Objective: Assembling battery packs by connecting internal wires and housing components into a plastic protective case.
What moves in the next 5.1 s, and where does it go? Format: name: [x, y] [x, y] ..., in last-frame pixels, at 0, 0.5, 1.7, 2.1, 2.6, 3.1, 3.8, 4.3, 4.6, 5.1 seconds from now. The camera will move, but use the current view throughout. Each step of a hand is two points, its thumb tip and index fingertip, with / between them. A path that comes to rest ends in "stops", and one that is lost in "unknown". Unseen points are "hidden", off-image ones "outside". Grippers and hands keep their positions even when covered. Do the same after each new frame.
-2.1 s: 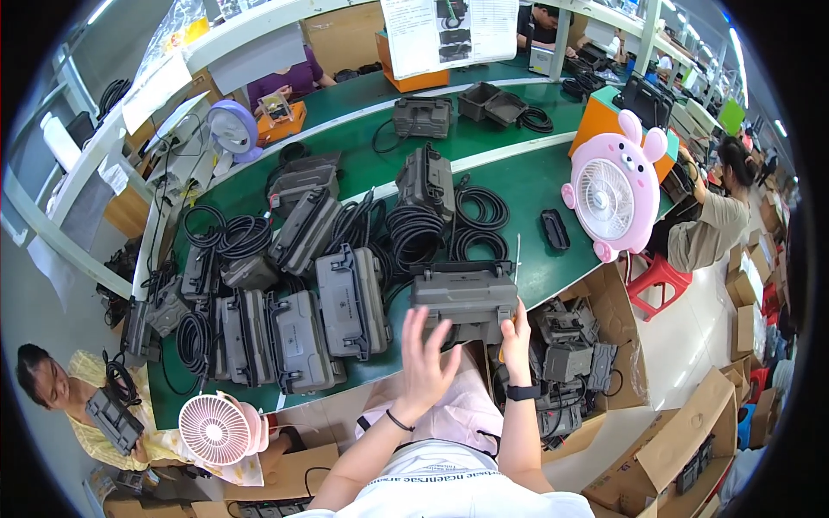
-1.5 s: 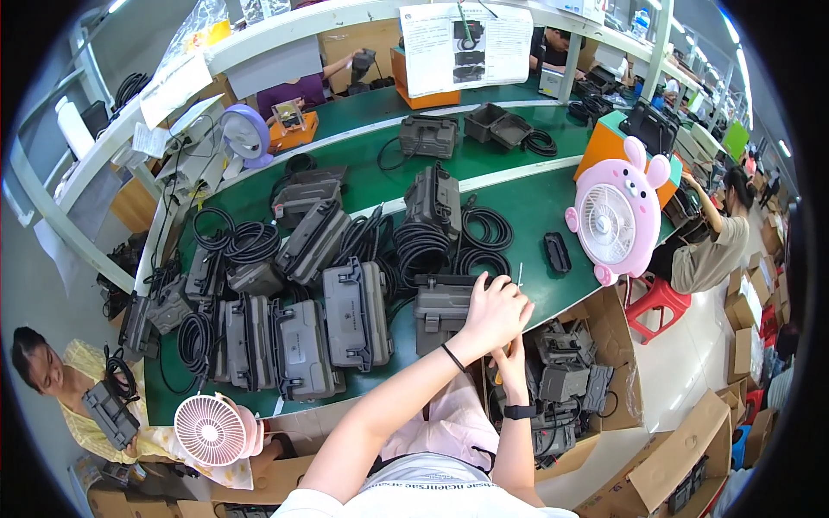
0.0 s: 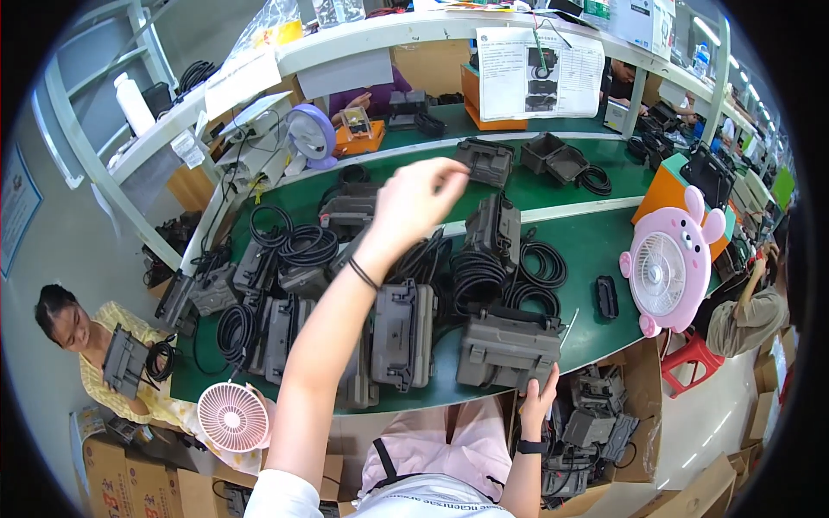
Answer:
screwdriver with orange handle: [561, 344] [552, 346] [545, 343] [549, 346] [556, 366] [555, 364] [552, 360] [542, 388] [505, 407] [497, 405]
closed grey plastic case: [510, 350] [499, 354] [494, 345] [499, 353] [502, 352] [509, 346] [494, 344] stops
hinged grey case with red wires: [350, 205] [351, 203] [558, 140] [588, 255] [572, 292] [573, 299] stops
left hand: [459, 184]/[456, 176] [367, 223]/[359, 219] [421, 137]/[459, 141] [566, 251]/[548, 251] [585, 296]/[576, 284] [506, 364]/[507, 332] [502, 353]/[505, 320] [485, 335]/[488, 313] stops
right hand: [529, 378]/[552, 360] [524, 380]/[541, 356] [519, 371]/[536, 351] [520, 372]/[541, 354] [522, 374]/[542, 372] [527, 369]/[543, 370] [523, 365]/[539, 373] [537, 408]/[531, 404] [509, 426]/[511, 417] [497, 424]/[495, 414]

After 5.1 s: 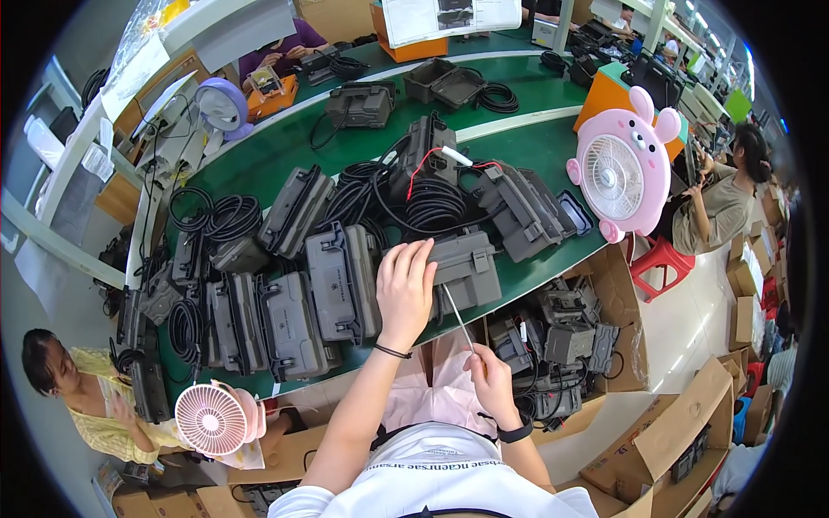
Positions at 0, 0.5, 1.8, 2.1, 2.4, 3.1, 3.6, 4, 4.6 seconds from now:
screwdriver with orange handle: [468, 337] [470, 336] [450, 349] [445, 348] [445, 347] [445, 349] [442, 352] [457, 357] [534, 316]
closed grey plastic case: [449, 273] [447, 273] [447, 275] [448, 275] [447, 276] [449, 275] [447, 274] [447, 280] [473, 337]
left hand: [432, 263]/[430, 242] [432, 265]/[430, 243] [433, 267]/[430, 245] [433, 269]/[431, 246] [434, 269]/[431, 246] [434, 269]/[431, 246] [433, 266]/[429, 245] [437, 282]/[432, 258] [457, 377]/[465, 367]
right hand: [473, 357]/[468, 348] [478, 354]/[475, 343] [450, 362]/[447, 374] [444, 362]/[437, 372] [446, 362]/[440, 368] [442, 360]/[435, 365] [446, 356]/[438, 370] [462, 369]/[463, 383] [496, 380]/[526, 301]

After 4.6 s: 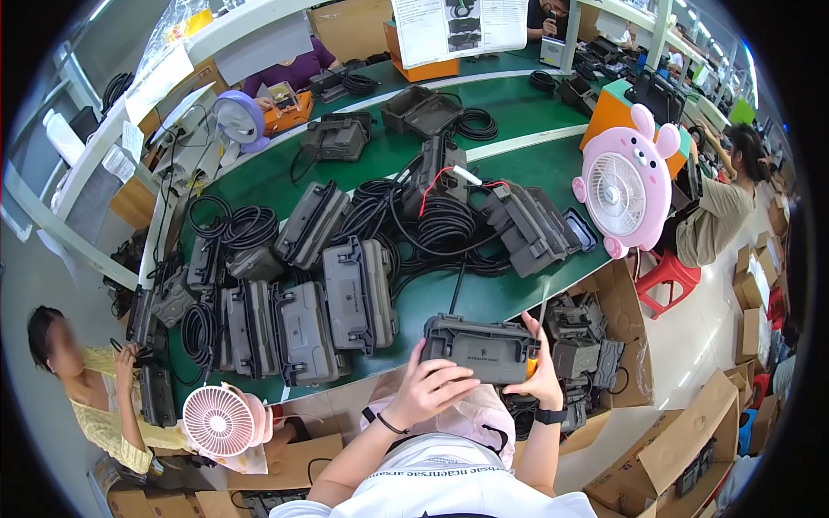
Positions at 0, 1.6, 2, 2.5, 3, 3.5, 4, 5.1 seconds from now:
screwdriver with orange handle: [539, 330] [574, 326] [567, 325] [562, 323] [570, 328] [571, 330] [580, 342] [543, 339]
closed grey plastic case: [479, 350] [517, 339] [509, 350] [508, 368] [506, 359] [501, 360] [503, 359] [499, 350]
coiled black cable with plug: hidden [486, 239] [470, 247] [459, 245] [442, 253] [431, 297] [360, 299] [454, 314]
left hand: [463, 388]/[471, 378] [442, 236]/[461, 216] [394, 288]/[428, 318] [473, 267]/[440, 242] [460, 268]/[431, 224] [445, 301]/[431, 271] [388, 356]/[407, 349] [460, 377]/[491, 338]
right hand: [501, 392]/[531, 316] [567, 373]/[551, 346] [559, 375]/[542, 348] [556, 383]/[538, 350] [557, 385]/[548, 350] [554, 385]/[550, 349] [537, 398]/[555, 335] [493, 389]/[520, 331]

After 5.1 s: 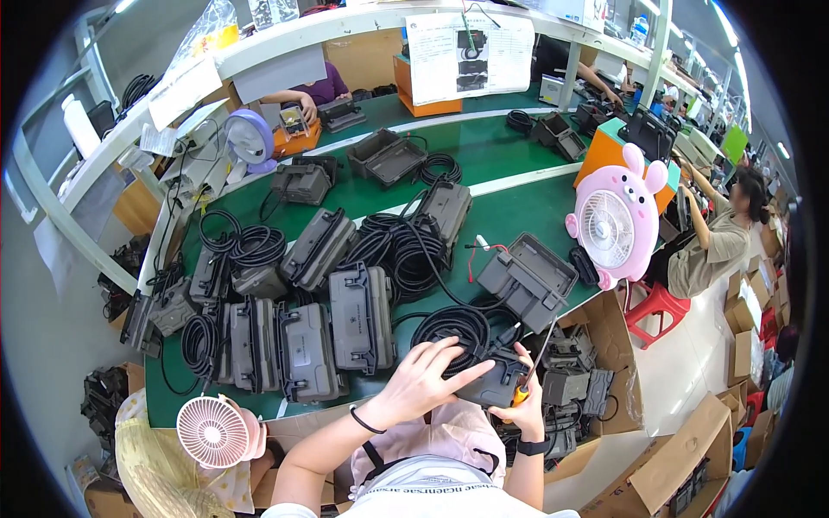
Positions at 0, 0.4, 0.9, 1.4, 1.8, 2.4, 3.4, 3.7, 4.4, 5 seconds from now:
screwdriver with orange handle: [535, 364] [541, 366] [546, 374] [577, 386] [559, 371] [540, 375] [526, 370] [544, 369] [569, 322] [580, 313]
closed grey plastic case: [492, 376] [498, 373] [508, 371] [514, 346] [91, 337] [159, 380] stops
coiled black cable with plug: [452, 338] [458, 335] [468, 328] [404, 334] [64, 358] hidden hidden [157, 391] stops
left hand: [455, 398]/[487, 360] [455, 398]/[490, 358] [469, 365]/[518, 342] [416, 400]/[445, 388] [142, 361]/[89, 352] [162, 385]/[127, 365] [130, 338]/[112, 317] [242, 324]/[238, 307] [573, 503]/[550, 499] [502, 392]/[512, 378]
right hand: [486, 411]/[513, 356] [493, 410]/[519, 356] [501, 406]/[530, 352] [553, 390]/[587, 349] [543, 365]/[554, 342] [520, 372]/[524, 362] [506, 365]/[507, 365] [528, 355]/[531, 352] [543, 315]/[569, 293] [542, 321]/[560, 312]

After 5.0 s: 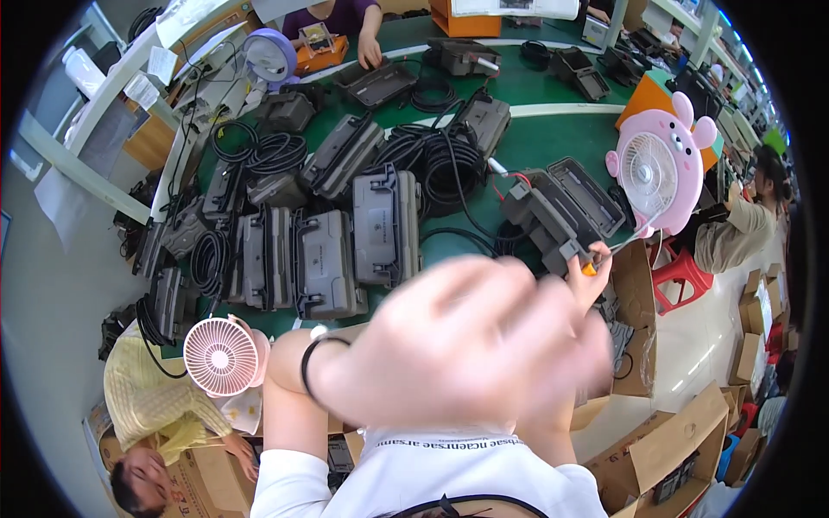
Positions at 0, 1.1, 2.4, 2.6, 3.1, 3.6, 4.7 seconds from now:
screwdriver with orange handle: [611, 251] [597, 277] [615, 373] [607, 370] [617, 458] [583, 402] [563, 283]
hinged grey case with red wires: [562, 215] [563, 183] [592, 326] [584, 326] [638, 407] [574, 333] [587, 284]
coiled black cable: hidden outside [522, 388] stops
left hand: [545, 321]/[562, 303] [418, 40]/[436, 28] [475, 344]/[479, 341] [481, 346]/[484, 339] [528, 283]/[528, 274] [490, 266]/[492, 264] [517, 279]/[518, 266]
right hand: [571, 253]/[591, 246] [560, 258]/[586, 258] [578, 373]/[597, 368] [572, 379]/[590, 371] [615, 465]/[617, 457] [577, 408]/[575, 402] [547, 299]/[557, 285]

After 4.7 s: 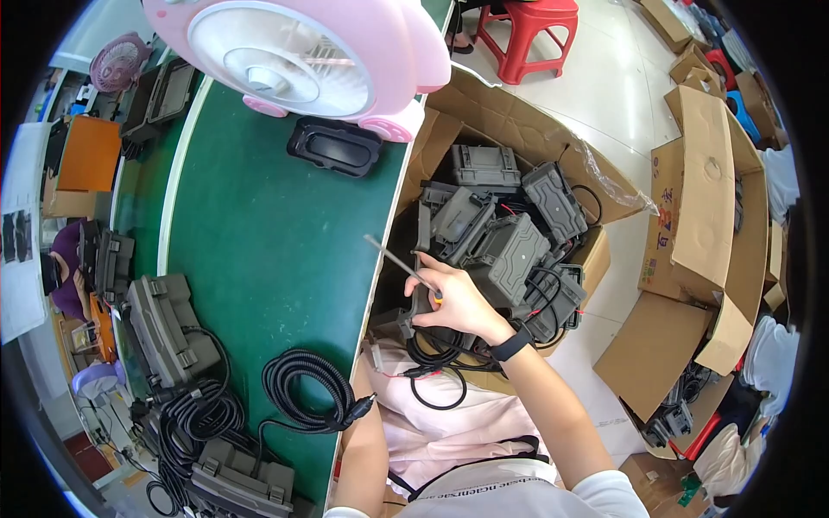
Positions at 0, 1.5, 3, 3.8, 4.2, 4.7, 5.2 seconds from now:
screwdriver with orange handle: [417, 277] [552, 296] [570, 314] [530, 280] [501, 236] [504, 205] hidden
hinged grey case with red wires: [427, 295] [447, 297] stops
coiled black cable: [437, 347] [437, 347] [437, 347] [442, 338] [390, 292] hidden hidden
grey case with zigzag-patterned lid: [508, 256] [508, 256] [508, 256] [507, 249] [484, 219] [486, 198] [476, 208]
left hand: [381, 303]/[372, 276] [367, 281]/[357, 285] [380, 261]/[359, 254] [450, 350]/[439, 302] [413, 288]/[382, 268] [413, 354]/[408, 340] [404, 467]/[397, 453]
right hand: [418, 320]/[412, 293] [520, 295]/[520, 288] [544, 296]/[544, 291] [502, 273]/[530, 247] [474, 235]/[500, 210] [478, 195]/[490, 177] [529, 287]/[523, 270]

